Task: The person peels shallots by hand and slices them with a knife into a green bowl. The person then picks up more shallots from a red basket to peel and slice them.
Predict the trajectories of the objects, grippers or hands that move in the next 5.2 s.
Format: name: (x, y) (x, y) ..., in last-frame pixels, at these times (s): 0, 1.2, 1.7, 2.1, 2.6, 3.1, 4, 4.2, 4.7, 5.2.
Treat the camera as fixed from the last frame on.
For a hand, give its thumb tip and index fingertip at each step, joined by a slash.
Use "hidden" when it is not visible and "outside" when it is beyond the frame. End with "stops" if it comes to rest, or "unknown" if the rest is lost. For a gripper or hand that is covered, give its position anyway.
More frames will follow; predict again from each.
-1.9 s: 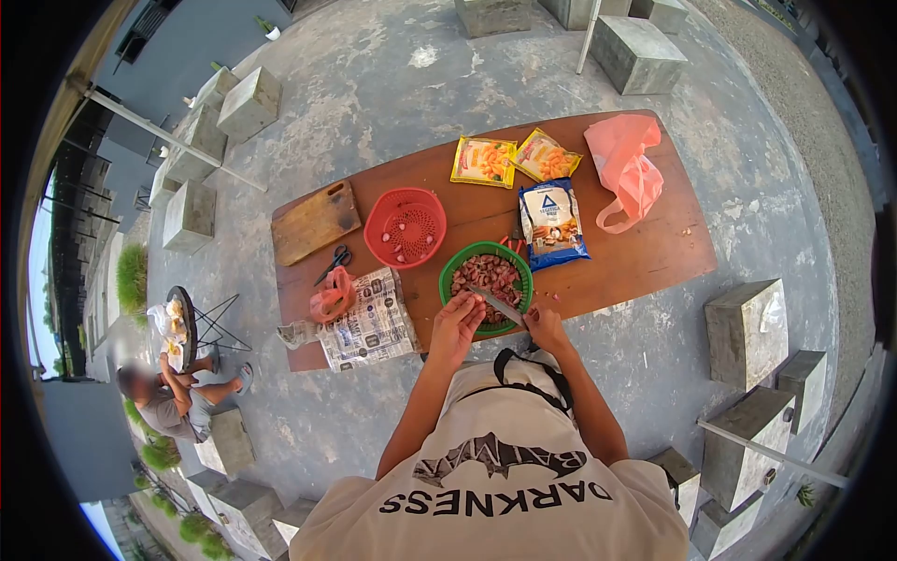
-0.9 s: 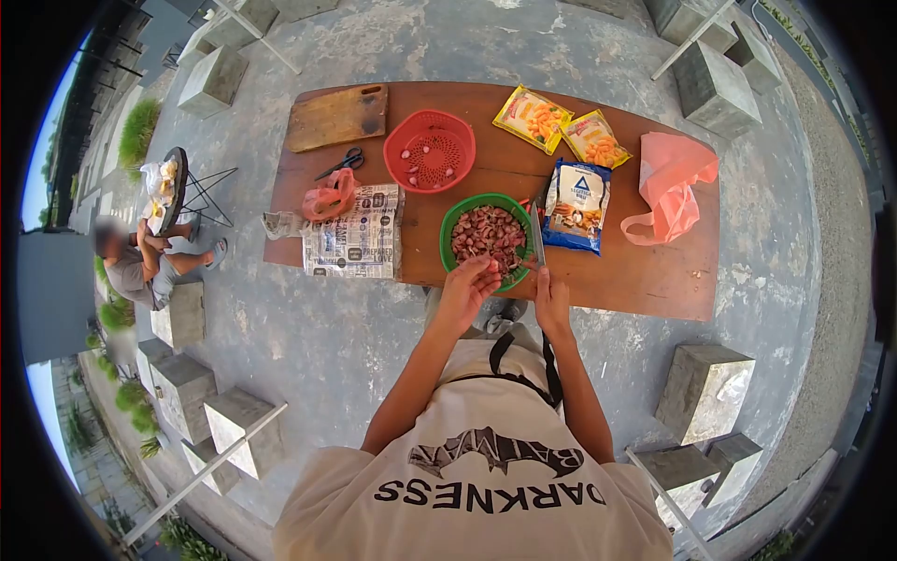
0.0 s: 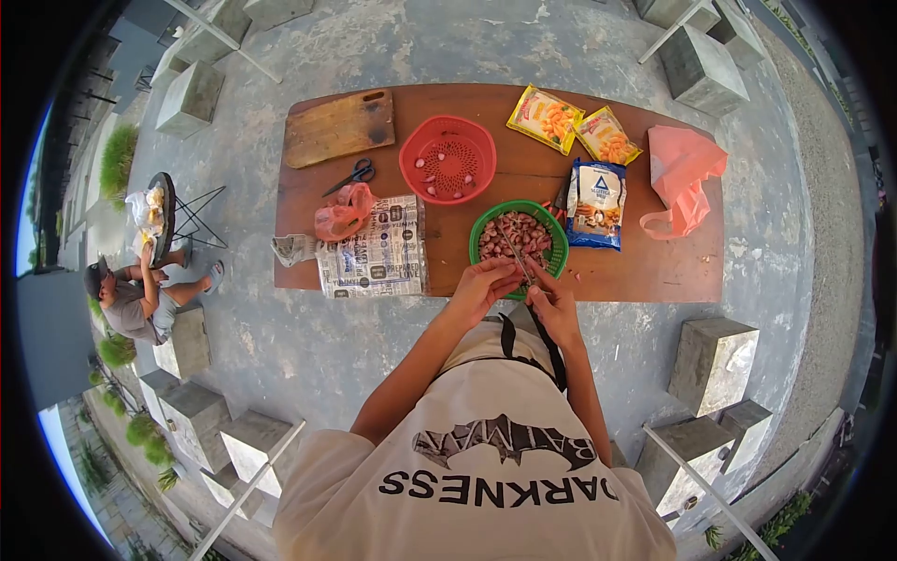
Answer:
kitchen knife: (527, 272) (562, 253) (546, 249) (563, 253) (530, 263) (519, 263) (499, 271) (482, 272) (479, 270) (488, 277)
small shallot: (516, 269) (544, 247) (544, 246) (543, 245) (523, 251) (514, 262) (490, 265) (475, 261) (471, 266) (472, 259)
left hand: (507, 269)/(513, 264) (538, 250)/(539, 238) (544, 252)/(543, 241) (541, 251)/(541, 240) (519, 259)/(521, 245) (510, 269)/(508, 259) (494, 266)/(505, 257) (479, 259)/(485, 252) (472, 271)/(474, 257) (467, 268)/(471, 254)
right hand: (531, 288)/(531, 265) (569, 270)/(560, 240) (558, 274)/(554, 243) (569, 259)/(554, 239) (530, 277)/(531, 245) (520, 281)/(519, 256) (505, 297)/(515, 260) (494, 299)/(499, 264) (484, 296)/(487, 261) (486, 296)/(486, 270)

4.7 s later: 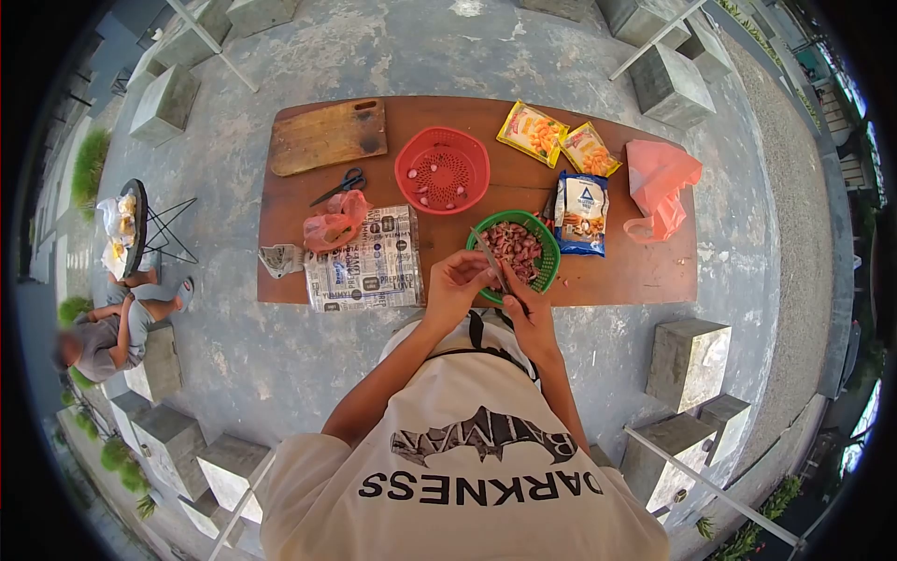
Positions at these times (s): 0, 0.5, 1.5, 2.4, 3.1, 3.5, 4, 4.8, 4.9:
kitchen knife: (499, 272) (504, 279) (510, 282) (520, 276) (549, 282) (529, 281) (543, 276) (522, 280) (524, 277)
small shallot: (491, 269) (491, 262) (501, 268) (514, 271) (511, 275) (521, 276) (516, 270) (518, 278) (517, 280)
left hand: (492, 273)/(494, 260) (487, 271)/(490, 258) (497, 274)/(499, 263) (510, 277)/(516, 266) (514, 280)/(518, 268) (519, 285)/(521, 268) (509, 272)/(517, 262) (511, 283)/(515, 269) (510, 282)/(513, 268)
right hand: (505, 297)/(506, 263) (505, 297)/(500, 274) (511, 305)/(509, 275) (525, 296)/(522, 275) (550, 288)/(549, 265) (526, 300)/(530, 267) (545, 291)/(541, 269) (526, 303)/(530, 272) (529, 302)/(522, 280)

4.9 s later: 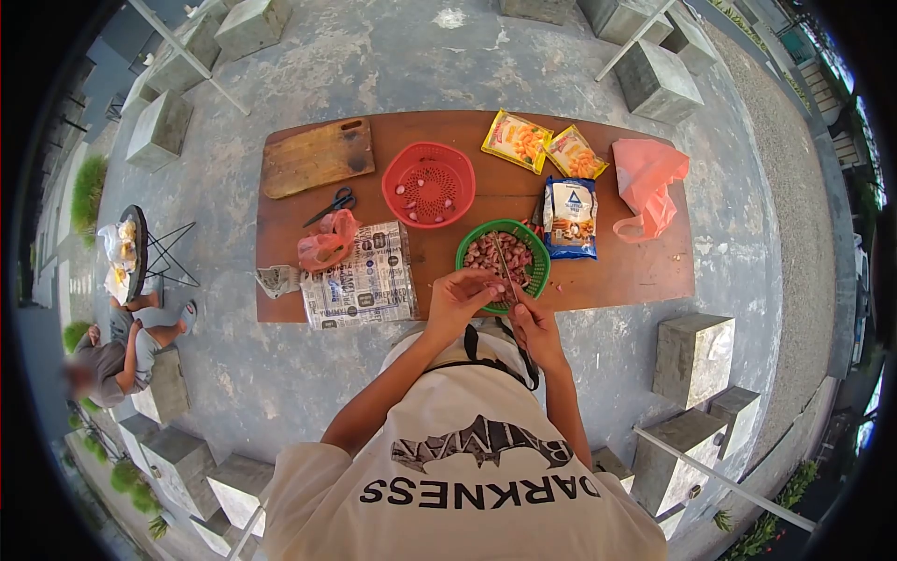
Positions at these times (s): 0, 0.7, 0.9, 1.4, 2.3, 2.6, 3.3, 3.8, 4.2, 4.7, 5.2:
kitchen knife: (509, 285) (525, 289) (535, 288) (491, 299) (505, 294) (480, 290) (509, 281) (475, 284) (472, 282) (501, 280) (495, 281)
small shallot: (500, 289) (496, 287) (492, 287) (485, 286) (477, 282) (479, 284) (477, 280) (478, 277) (477, 276) (482, 273) (462, 268)
left hand: (493, 291)/(496, 277) (488, 289)/(494, 281) (485, 290)/(493, 278) (485, 293)/(491, 278) (466, 280)/(475, 268) (472, 288)/(480, 276) (469, 280)/(476, 265) (475, 285)/(482, 269) (471, 280)/(478, 266) (468, 273)/(475, 258) (456, 267)/(471, 262)
right hand: (514, 310)/(507, 289) (528, 302)/(524, 279) (535, 298)/(530, 276) (498, 319)/(505, 280) (505, 307)/(509, 272) (489, 317)/(493, 281) (512, 302)/(509, 278) (490, 310)/(497, 269) (487, 306)/(493, 269) (504, 299)/(499, 277) (504, 305)/(509, 269)

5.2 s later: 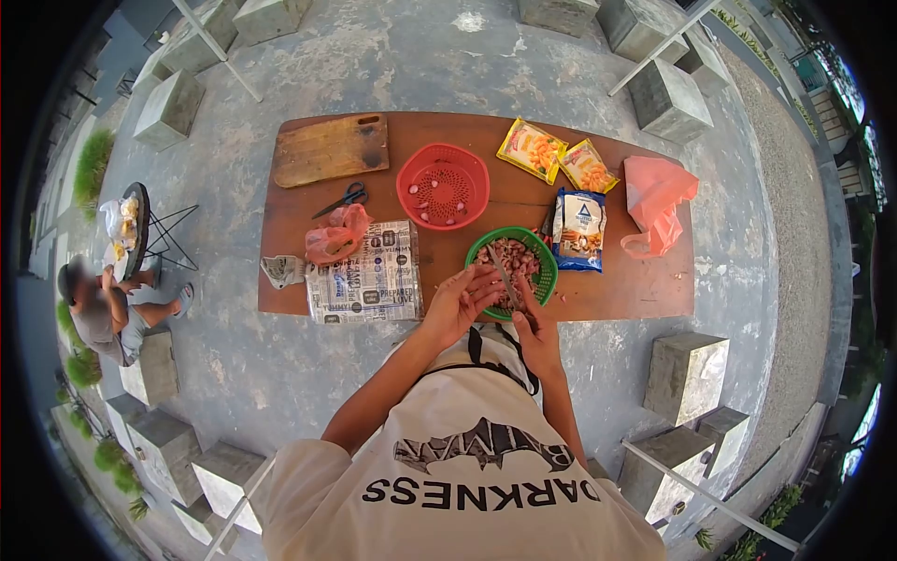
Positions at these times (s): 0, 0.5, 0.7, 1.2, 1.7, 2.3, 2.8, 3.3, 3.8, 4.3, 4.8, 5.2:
kitchen knife: (510, 288) (536, 293) (537, 292) (536, 284) (565, 347) (547, 291) (547, 305) (606, 339) (583, 339) (550, 293) (619, 463) (614, 421)
left hand: (472, 270)/(487, 267) (450, 193)/(462, 199) (428, 217)/(427, 219) (334, 394)/(352, 408) (346, 314)/(368, 289) (493, 321)/(485, 330) (497, 306)/(498, 304) (496, 304)/(499, 300) (497, 303)/(498, 297) (499, 305)/(502, 301) (503, 309)/(497, 308) (491, 299)/(494, 292)
right hand: (517, 312)/(525, 277) (526, 295)/(535, 274) (527, 297)/(533, 294) (541, 309)/(548, 303) (554, 360)/(551, 364) (541, 306)/(549, 301) (557, 327)/(559, 329) (611, 374)/(621, 353) (602, 368)/(608, 367) (568, 325)/(569, 328) (606, 455)/(600, 461) (559, 405)/(550, 418)

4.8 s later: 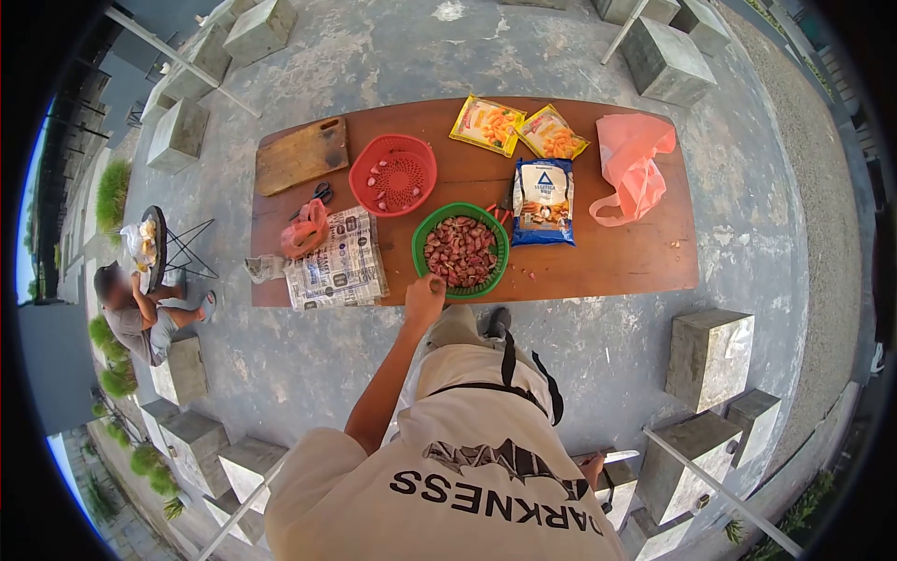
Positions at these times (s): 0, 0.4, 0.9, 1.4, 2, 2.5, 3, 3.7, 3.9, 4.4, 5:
kitchen knife: (614, 457) (596, 410) (550, 307) (457, 270) (491, 296) (459, 259) (412, 270) (452, 265) (453, 266) (482, 262) (502, 257)
small shallot: hidden hidden (450, 269) (434, 261) (442, 269) (440, 276) (424, 284) (438, 277) (435, 273) (427, 217) hidden
left hand: (449, 288)/(445, 287) (447, 279)/(450, 273) (450, 275)/(453, 264) (434, 272)/(439, 256) (440, 279)/(445, 262) (429, 279)/(439, 264) (426, 293)/(426, 273) (430, 280)/(440, 267) (422, 268)/(438, 268) (424, 211)/(432, 223) (428, 230)/(439, 242)
right hand: (601, 447)/(592, 454) (534, 391)/(524, 404) (532, 331)/(529, 346) (456, 318)/(462, 327) (480, 309)/(484, 305) (459, 313)/(466, 285) (426, 316)/(444, 273) (452, 303)/(448, 273) (458, 305)/(436, 292) (488, 284)/(466, 275) (473, 283)/(466, 289)

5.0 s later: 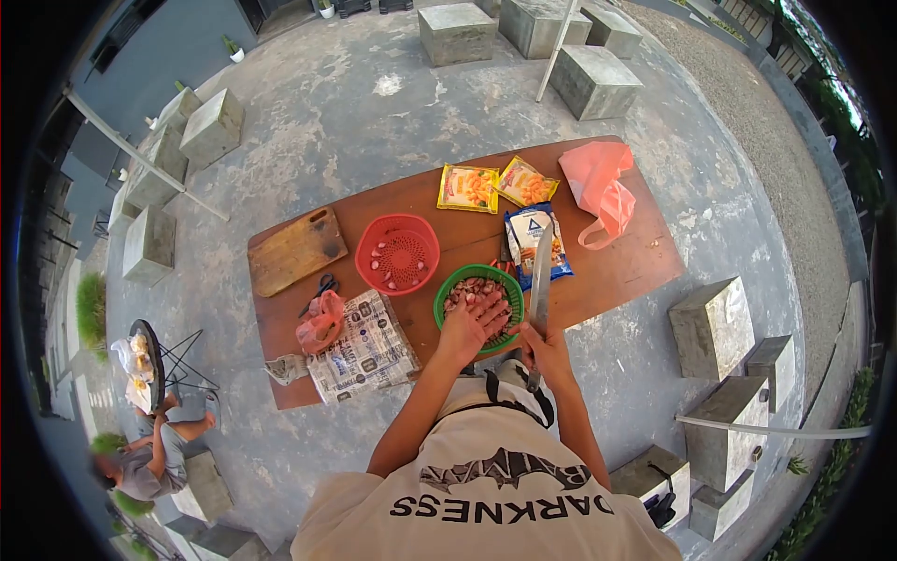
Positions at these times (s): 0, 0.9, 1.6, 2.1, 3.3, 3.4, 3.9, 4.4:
kitchen knife: (540, 297) (531, 292) (541, 320) (548, 306) (495, 319) (494, 314) (538, 304) (522, 318)
small shallot: hidden hidden (464, 311) (487, 319) (491, 329) (492, 328) (502, 327) (495, 331)
left hand: (463, 293)/(478, 300) (439, 300)/(452, 309) (454, 314)/(461, 307) (481, 327)/(484, 313) (488, 335)/(482, 322) (486, 330)/(480, 318) (498, 339)/(497, 316) (487, 333)/(491, 326)
right hand: (523, 325)/(516, 334) (512, 314)/(512, 315) (534, 334)/(532, 326) (552, 318)/(527, 321) (502, 352)/(496, 325) (500, 349)/(495, 325) (514, 331)/(510, 313) (531, 340)/(517, 321)

